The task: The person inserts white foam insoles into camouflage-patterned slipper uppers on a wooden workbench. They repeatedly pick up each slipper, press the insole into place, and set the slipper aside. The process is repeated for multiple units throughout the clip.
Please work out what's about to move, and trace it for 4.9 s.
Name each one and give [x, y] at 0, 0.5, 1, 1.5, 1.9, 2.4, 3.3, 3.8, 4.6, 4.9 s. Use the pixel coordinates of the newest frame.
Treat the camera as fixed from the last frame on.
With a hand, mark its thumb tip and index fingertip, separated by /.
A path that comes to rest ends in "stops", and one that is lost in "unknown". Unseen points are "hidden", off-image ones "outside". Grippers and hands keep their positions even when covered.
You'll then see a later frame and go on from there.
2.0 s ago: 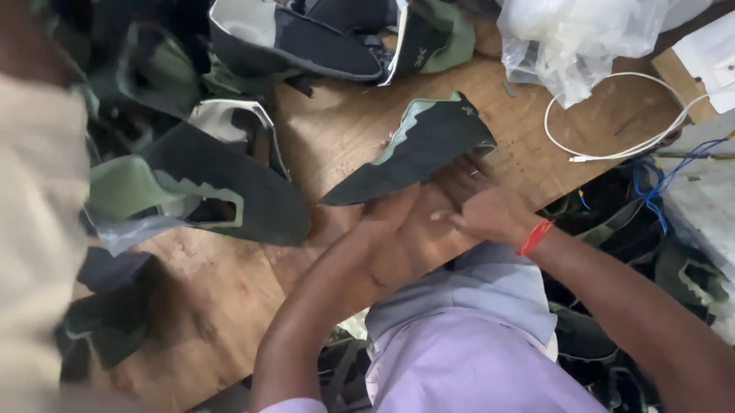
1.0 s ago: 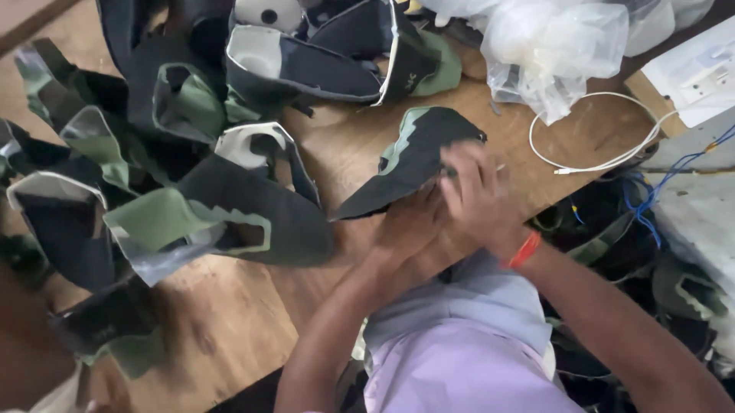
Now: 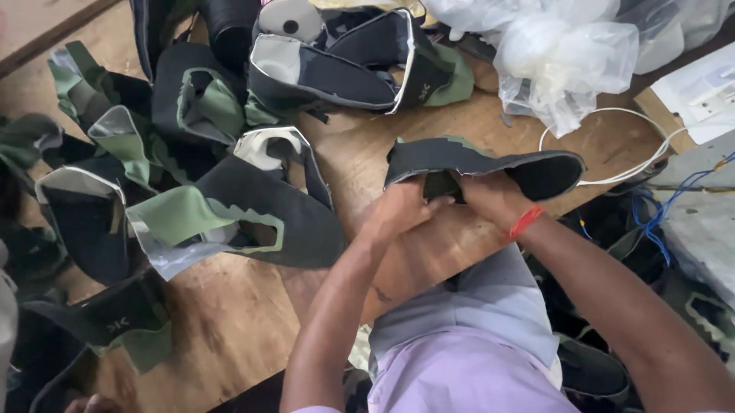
black and green slipper upper: [477, 166] [485, 166] [481, 167] [484, 166] [487, 174] [495, 164] [491, 175] hidden hidden hidden
black and green slipper upper with plastic film: [239, 218] [239, 218] [239, 218] [239, 218] [239, 218] [239, 218] [239, 218] [239, 218] [215, 212] [432, 217]
left hand: [448, 200]/[436, 162] [430, 186]/[427, 154] [428, 188]/[429, 171] [438, 195]/[437, 189] [463, 229]/[448, 183] [471, 243]/[466, 192] [471, 229]/[471, 209] [503, 236]/[508, 217] [274, 220]/[269, 213] [402, 178]/[412, 181]
right hand: [454, 170]/[448, 156] [440, 193]/[440, 162] [460, 168]/[454, 148] [469, 178]/[460, 161] [489, 210]/[466, 182] [481, 163]/[478, 161] [437, 234]/[424, 207] [428, 258]/[417, 244] [428, 255]/[417, 235] [468, 215]/[498, 154]

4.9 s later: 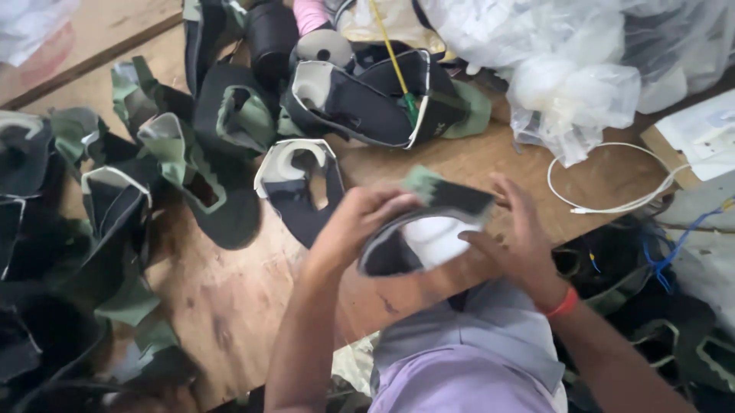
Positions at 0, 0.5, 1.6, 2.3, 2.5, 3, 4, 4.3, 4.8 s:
black and green slipper upper with plastic film: [427, 227] [459, 262] [414, 189] [455, 172] [454, 176] [463, 159] [403, 51] stops
black and green slipper upper with white heel lining: [301, 189] [301, 189] [301, 189] [301, 189] [301, 189] [301, 189] [331, 193] [442, 189] [469, 270]
left hand: [404, 192]/[413, 196] [419, 208]/[438, 180] [427, 232]/[433, 218] [428, 207]/[428, 204] [428, 231]/[430, 223] [426, 177]/[424, 165] [319, 164]/[320, 153] [381, 205]/[395, 177] [453, 226]/[430, 168]
right hand: [466, 232]/[496, 177] [492, 239]/[476, 208] [418, 245]/[427, 242] [457, 208]/[464, 188] [455, 207]/[467, 195] [458, 244]/[443, 225] [461, 245]/[461, 237] [492, 223]/[505, 176] [511, 247]/[480, 217]

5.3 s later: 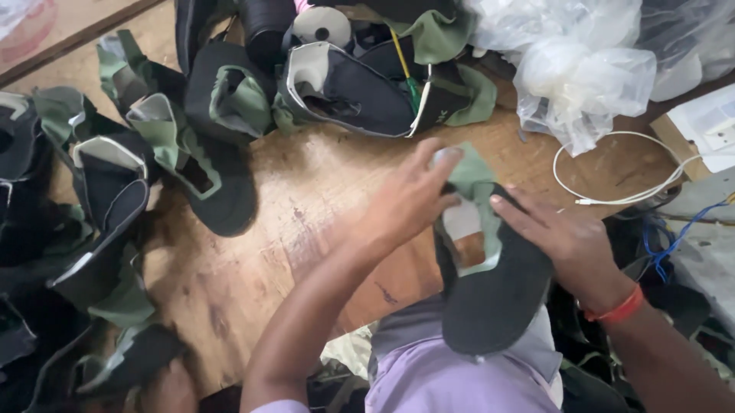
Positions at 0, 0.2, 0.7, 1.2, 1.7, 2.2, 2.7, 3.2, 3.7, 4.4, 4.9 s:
black and green slipper upper with white heel lining: [488, 258] [485, 274] [443, 186] [451, 151] [467, 160] [468, 161] [462, 139] [458, 154] [474, 170] [489, 177] [446, 152]
left hand: [453, 195]/[457, 148] [441, 180]/[452, 170] [468, 228]/[478, 213] [432, 197]/[435, 179] [445, 193]/[445, 182] [458, 218]/[452, 201] [455, 205]/[448, 176] [457, 208]/[447, 189] [460, 190]/[457, 172] [477, 200]/[474, 195] [428, 197]/[434, 190]
right hand: [525, 229]/[496, 196] [517, 231]/[477, 206] [494, 190]/[474, 171] [459, 191]/[466, 179] [465, 195]/[474, 176] [465, 190]/[467, 191] [453, 168]/[460, 165] [461, 194]/[465, 185] [468, 177]/[456, 183] [469, 206]/[465, 197] [462, 196]/[465, 177]

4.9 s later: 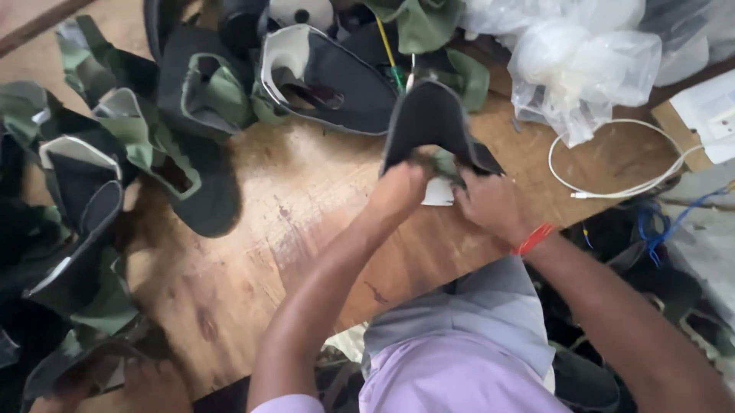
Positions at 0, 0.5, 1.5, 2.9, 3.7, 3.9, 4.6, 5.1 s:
black and green slipper upper with white heel lining: [436, 140] [439, 157] [447, 164] [451, 164] [413, 162] [399, 176] [416, 175] [423, 169]
left hand: [419, 187]/[425, 179] [437, 195]/[438, 165] [432, 190]/[441, 178] [431, 221]/[438, 200] [429, 186]/[434, 175] [408, 184]/[413, 171] [428, 191]/[437, 155] [438, 173]/[439, 152]
right hand: [453, 186]/[456, 166] [459, 197]/[459, 195] [459, 192]/[470, 194] [458, 197]/[448, 183] [433, 206]/[449, 179] [436, 189]/[437, 179] [460, 194]/[445, 175] [465, 183]/[458, 169]

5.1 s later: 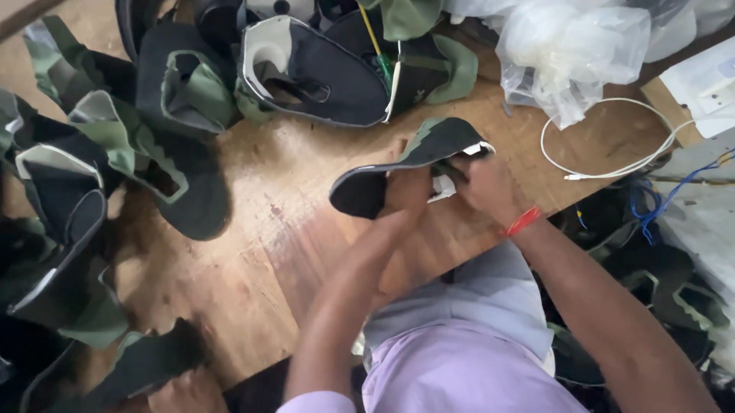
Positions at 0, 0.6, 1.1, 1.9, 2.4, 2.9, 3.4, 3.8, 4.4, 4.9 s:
black and green slipper upper with white heel lining: [410, 161] [413, 165] [418, 171] [411, 167] [420, 163] [403, 181] [453, 163] [459, 169] [464, 172] [470, 159]
left hand: [425, 164]/[426, 142] [417, 179]/[422, 149] [410, 180]/[413, 151] [410, 202]/[413, 182] [427, 221]/[426, 204] [449, 211]/[449, 182] [443, 206]/[418, 167] [433, 202]/[418, 174] [422, 193]/[419, 175] [418, 208]/[420, 202]
right hand: [453, 173]/[445, 159] [455, 194]/[446, 174] [437, 212]/[447, 179] [443, 207]/[430, 187] [431, 192]/[425, 178] [440, 167]/[426, 138] [440, 202]/[421, 186] [447, 186]/[436, 166] [438, 179]/[432, 156] [447, 162]/[439, 150]

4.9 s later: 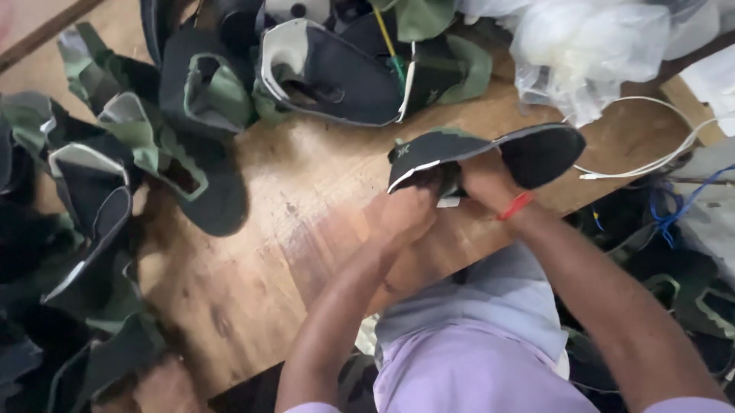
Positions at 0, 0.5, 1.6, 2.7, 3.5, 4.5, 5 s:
black and green slipper upper with white heel lining: [480, 155] [478, 168] [485, 166] [458, 120] [441, 154] [565, 235] hidden
left hand: [429, 203]/[431, 198] [435, 206]/[442, 189] [466, 247]/[465, 201] [426, 203]/[400, 166] [447, 260]/[444, 263] [588, 338]/[585, 298] [255, 123]/[233, 124]
right hand: [458, 158]/[450, 147] [463, 165]/[457, 148] [475, 176]/[461, 153] [447, 210]/[432, 183] [608, 270]/[545, 218] [625, 271]/[630, 288] unknown

